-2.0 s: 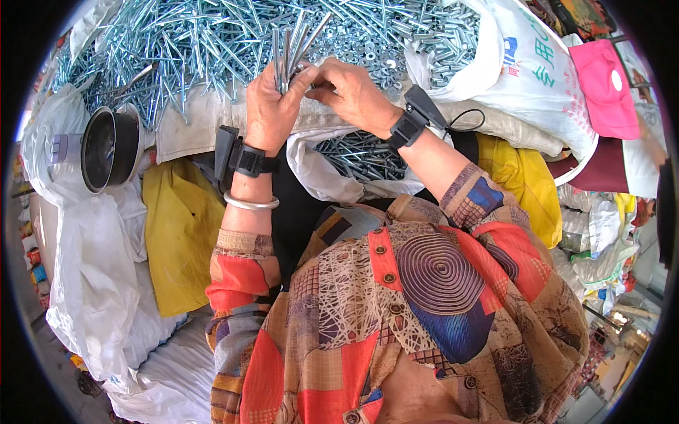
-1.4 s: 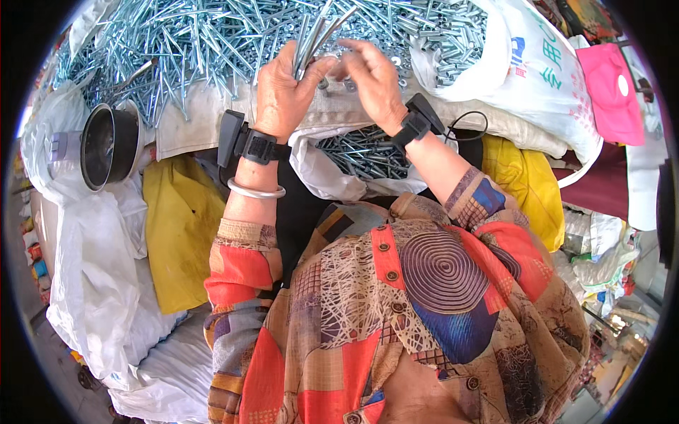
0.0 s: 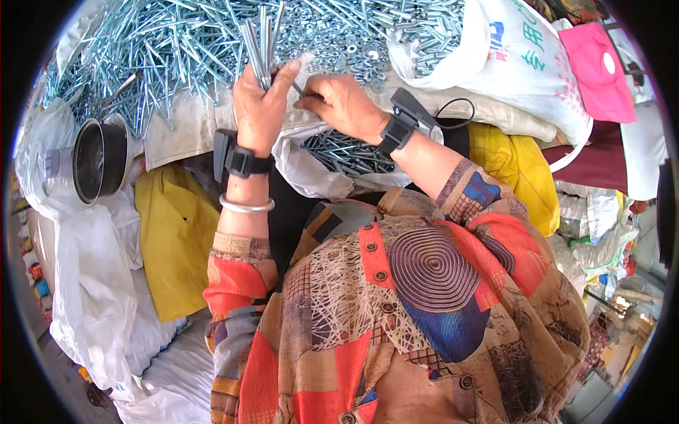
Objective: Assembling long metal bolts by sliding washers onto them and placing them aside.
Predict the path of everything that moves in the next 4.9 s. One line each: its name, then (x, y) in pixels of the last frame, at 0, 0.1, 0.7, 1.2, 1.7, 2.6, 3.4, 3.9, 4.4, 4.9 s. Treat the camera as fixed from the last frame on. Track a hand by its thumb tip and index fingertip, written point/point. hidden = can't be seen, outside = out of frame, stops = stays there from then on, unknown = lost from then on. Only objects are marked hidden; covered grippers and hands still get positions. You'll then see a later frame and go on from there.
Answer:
bunch of long metal bolts: (261, 48) (273, 63) (347, 121) (312, 54) (312, 116) (256, 119) (268, 116) (270, 114) (269, 114) (262, 109)
long metal bolt: (298, 90) (309, 104) hidden hidden hidden hidden hidden hidden hidden hidden
long metal bolt: hidden hidden hidden hidden hidden (283, 115) (300, 116) (303, 115) (303, 114) (289, 118)
short metal sleeve: hidden hidden hidden hidden hidden hidden (321, 69) (320, 92) (320, 86) (283, 140)
left hand: (297, 66)/(285, 74) (302, 76)/(296, 88) (361, 150)/(356, 148) (310, 111)/(288, 89) (327, 137)/(322, 140) (274, 132)/(276, 139) (288, 133)/(286, 139) (292, 131)/(289, 139) (294, 131)/(287, 143) (275, 124)/(285, 132)
right hand: (302, 103)/(314, 100) (311, 119)/(322, 115) (330, 76)/(317, 75) (281, 52)/(283, 49) (295, 80)/(281, 90) (426, 66)/(424, 69) (327, 64)/(314, 54) (317, 88)/(320, 90) (318, 81)/(320, 79) (321, 78)/(322, 73)

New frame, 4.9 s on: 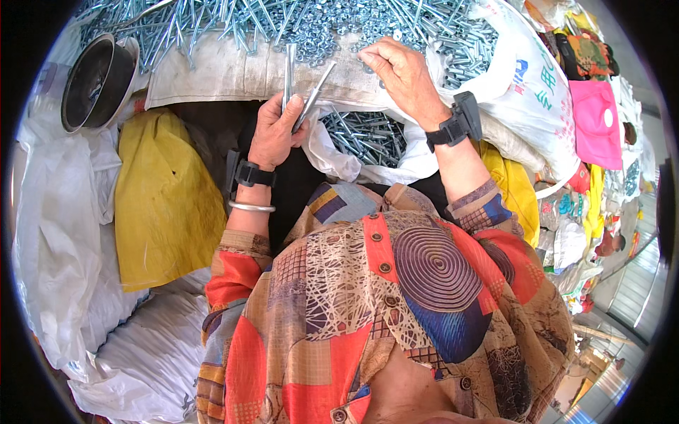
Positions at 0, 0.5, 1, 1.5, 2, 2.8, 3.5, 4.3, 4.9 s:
bunch of long metal bolts: (289, 78) (279, 74) (270, 75) (271, 73) (281, 75) (294, 79) (290, 73) (308, 80) (300, 76)
long metal bolt: (314, 95) (304, 91) (297, 87) (300, 85) (310, 84) (326, 87) (324, 77) (337, 84) (336, 93)
short metal sleeve: (301, 117) (294, 117) (288, 116) (290, 114) (300, 107) (319, 100) (317, 88) (331, 92) hidden
small metal washer: hidden hidden hidden (316, 58) (325, 57) (342, 64) (321, 79) (335, 88) hidden
left hand: (299, 98)/(305, 109) (289, 94)/(296, 107) (282, 92)/(291, 104) (284, 93)/(291, 102) (295, 95)/(297, 103) (316, 99)/(313, 107) (310, 92)/(312, 103) (324, 101)/(320, 99) (317, 89)/(324, 98)
right hand: (362, 64)/(362, 61) (357, 72)/(350, 64) (331, 70)/(328, 64) (321, 65)/(322, 60) (330, 71)/(327, 62) (349, 69)/(349, 61) (342, 40)/(341, 35) (351, 67)/(353, 70) (333, 106)/(328, 106)

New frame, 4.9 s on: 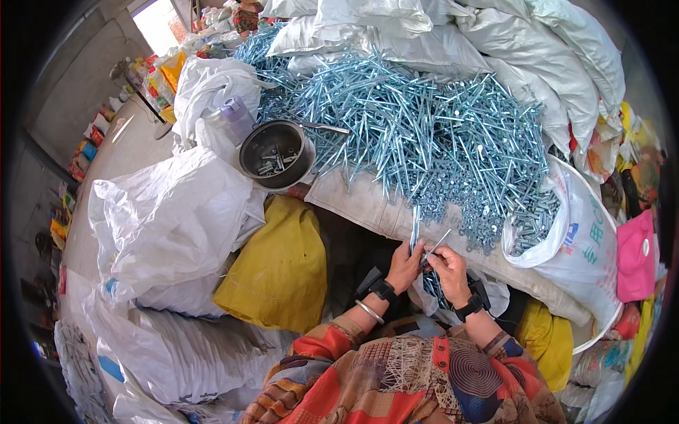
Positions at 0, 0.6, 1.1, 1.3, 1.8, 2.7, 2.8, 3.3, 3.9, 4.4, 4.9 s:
bunch of long metal bolts: (415, 228) (447, 205) (455, 198) (453, 199) (457, 200) (449, 199) (443, 198) (446, 224) (439, 242) (433, 252) (428, 254)
long metal bolt: (435, 247) hidden hidden hidden hidden (447, 241) (446, 245) (448, 274) (445, 284) (441, 289) (436, 278)
left hand: (424, 240)/(426, 248) (453, 225)/(449, 222) (459, 220)/(448, 216) (460, 221)/(448, 214) (463, 222)/(451, 215) (461, 221)/(446, 221) (458, 220)/(446, 225) (456, 250)/(450, 250) (453, 266)/(446, 268) (448, 276)/(440, 276) (436, 273)/(431, 272)
right hand: (431, 255)/(428, 255) (450, 235)/(450, 229) (437, 222)/(451, 219) (441, 233)/(451, 212) (476, 221)/(461, 209) (449, 238)/(450, 234) (447, 243)/(446, 241) (445, 278)/(444, 280) (438, 295)/(445, 295) stops

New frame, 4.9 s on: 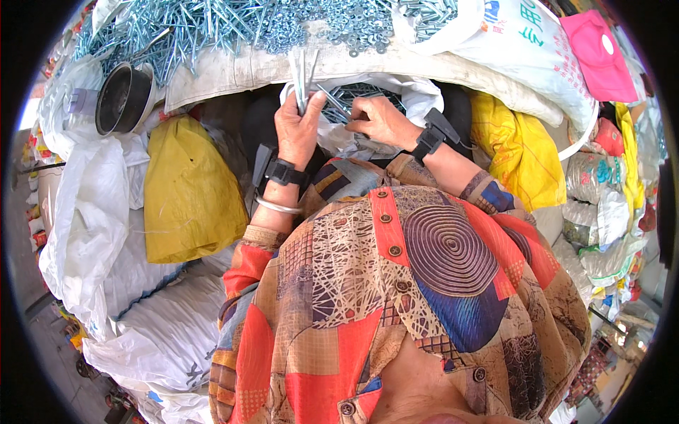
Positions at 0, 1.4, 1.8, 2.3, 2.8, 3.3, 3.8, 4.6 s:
bunch of long metal bolts: (302, 81) (271, 95) (274, 96) (282, 93) (307, 90) (306, 96) (302, 91) (250, 79)
long metal bolt: hidden hidden (293, 92) (314, 98) (348, 91) (346, 95) (338, 96) (287, 77)
short metal sleeve: hidden hidden hidden (389, 24) (373, 59) (369, 65) (346, 83) (280, 92)
left hand: (322, 96)/(318, 98) (276, 106)/(283, 114) (285, 106)/(285, 120) (297, 105)/(298, 111) (328, 108)/(323, 112) (328, 112)/(323, 118) (320, 104)/(323, 110) (267, 89)/(272, 95)
right hand: (349, 127)/(357, 120) (369, 77)/(369, 73) (415, 20)/(409, 19) (395, 19)/(389, 18) (382, 55)/(371, 46) (377, 62)/(377, 54) (342, 91)/(346, 69) (312, 60)/(302, 46)

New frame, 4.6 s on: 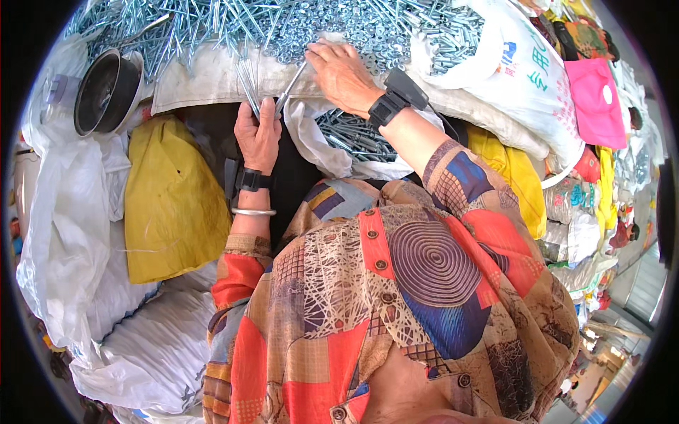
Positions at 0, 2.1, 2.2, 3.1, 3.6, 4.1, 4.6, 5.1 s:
bunch of long metal bolts: (249, 87) (266, 90) (266, 91) (265, 84) (263, 85) (258, 84) (260, 37) (297, 17)
long metal bolt: (290, 89) (305, 82) (305, 83) (308, 77) (304, 80) (303, 89) (324, 46) hidden
short metal sleeve: (280, 105) (294, 97) (295, 98) (298, 91) (296, 92) (294, 100) hidden hidden
small metal washer: hidden (322, 60) (322, 61) (302, 86) (299, 87) (301, 91) hidden hidden
left hand: (267, 100)/(271, 107) (292, 100)/(280, 109) (292, 101)/(281, 110) (288, 96)/(283, 107) (289, 96)/(283, 107) (277, 95)/(282, 104) (294, 52)/(290, 48) (316, 33)/(309, 30)
right hand: (316, 72)/(308, 55) (323, 65)/(321, 57) (323, 66)/(321, 58) (332, 49)/(321, 40) (321, 58)/(315, 51) (308, 84)/(301, 89) (325, 47)/(325, 42) (300, 62)/(307, 47)

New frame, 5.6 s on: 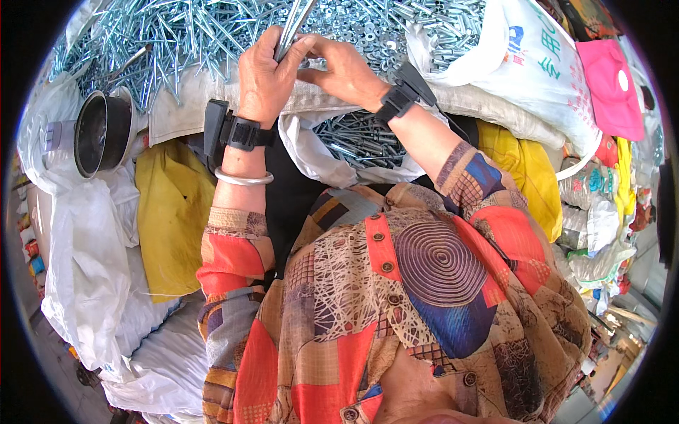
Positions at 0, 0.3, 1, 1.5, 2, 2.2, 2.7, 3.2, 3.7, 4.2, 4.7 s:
bunch of long metal bolts: (292, 28) (287, 27) (283, 27) (255, 28) (305, 78) (322, 89) (306, 85) (313, 101) (311, 110) (298, 116) (255, 103)
long metal bolt: hidden hidden hidden (304, 89) (334, 126) hidden hidden hidden hidden hidden hidden
long metal bolt: hidden hidden hidden hidden hidden hidden (319, 87) (354, 99) (354, 106) (338, 113) (294, 102)
short metal sleeve: hidden hidden hidden hidden hidden hidden hidden (385, 58) (376, 78) (356, 87) (287, 117)
left hand: (310, 41)/(294, 46) (309, 38)/(294, 40) (308, 41)/(292, 39) (290, 46)/(284, 54) (326, 104)/(323, 104) (335, 107)/(331, 108) (309, 104)/(314, 116) (335, 117)/(326, 126) (337, 126)/(323, 138) (318, 125)/(309, 139) (272, 110)/(272, 125)
right hand: (297, 71)/(293, 44) (315, 38)/(300, 29) (329, 29)/(317, 19) (299, 91)/(304, 85) (335, 142)/(339, 133) (349, 137)/(352, 127) (422, 40)/(422, 43) (394, 54)/(386, 44) (385, 72)/(385, 56) (357, 87)/(367, 63) (357, 50)/(351, 44)

